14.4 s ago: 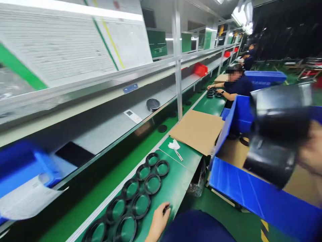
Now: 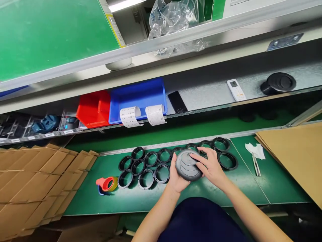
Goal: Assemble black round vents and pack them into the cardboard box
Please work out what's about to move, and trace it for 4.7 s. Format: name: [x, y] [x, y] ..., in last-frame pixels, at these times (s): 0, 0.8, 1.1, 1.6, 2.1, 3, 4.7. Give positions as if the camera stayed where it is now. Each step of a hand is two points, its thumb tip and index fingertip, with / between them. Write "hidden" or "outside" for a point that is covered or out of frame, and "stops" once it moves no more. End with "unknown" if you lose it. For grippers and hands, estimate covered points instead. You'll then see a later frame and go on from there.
black round louvered vent cover: [189, 165] [198, 173] [200, 171] [198, 168] [194, 170] [232, 161] [235, 164]
black round louvered vent cover: [247, 116] [247, 116] [247, 116] [247, 116] [247, 116] [247, 116] [214, 117]
left hand: [176, 154]/[190, 153] [187, 159]/[203, 160] [190, 157]/[206, 159] [189, 154]/[202, 157] [194, 154]/[202, 157] [190, 169]/[191, 168] unknown
right hand: [198, 162]/[191, 156] [217, 168]/[204, 167] [220, 164]/[207, 164] [219, 159]/[205, 158] [195, 182]/[194, 155] [224, 160]/[232, 149] [211, 126]/[215, 131]

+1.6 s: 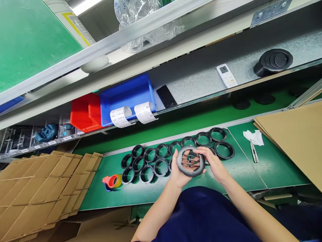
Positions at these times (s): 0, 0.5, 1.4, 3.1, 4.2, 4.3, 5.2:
black round louvered vent cover: [191, 161] [190, 162] [229, 148] [234, 151] stops
black round louvered vent cover: [241, 104] [241, 104] [241, 104] [203, 111] [179, 167] [181, 167] [204, 136]
left hand: [178, 149]/[191, 151] [185, 149]/[195, 150] [185, 162]/[187, 161] unknown
right hand: [207, 152]/[194, 152] [188, 175]/[185, 150] [220, 150]/[227, 139] [205, 117]/[209, 122] [191, 156]/[182, 158] [192, 156]/[183, 158] [202, 146]/[203, 129]

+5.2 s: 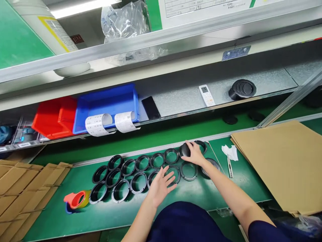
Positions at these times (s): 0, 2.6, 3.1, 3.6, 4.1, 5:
black round louvered vent cover: [186, 151] hidden hidden [201, 146] stops
black round louvered vent cover: [230, 119] hidden hidden [171, 169] [163, 177] [162, 187]

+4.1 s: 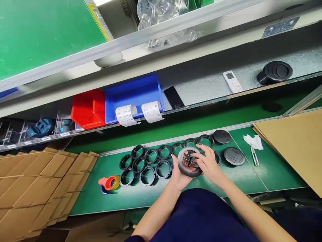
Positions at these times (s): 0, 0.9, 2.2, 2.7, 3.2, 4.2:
black round louvered vent cover: [190, 161] [188, 171] [210, 156] stops
black round louvered vent cover: [272, 106] [272, 106] [272, 106] [265, 101] [206, 110] [182, 172]
left hand: [172, 155]/[190, 153] [179, 161]/[193, 164] unknown
right hand: [198, 160]/[191, 156] [188, 186]/[186, 166] [235, 113]/[234, 115] [263, 103]/[261, 105] [207, 117]/[205, 120] [187, 161]/[180, 164]

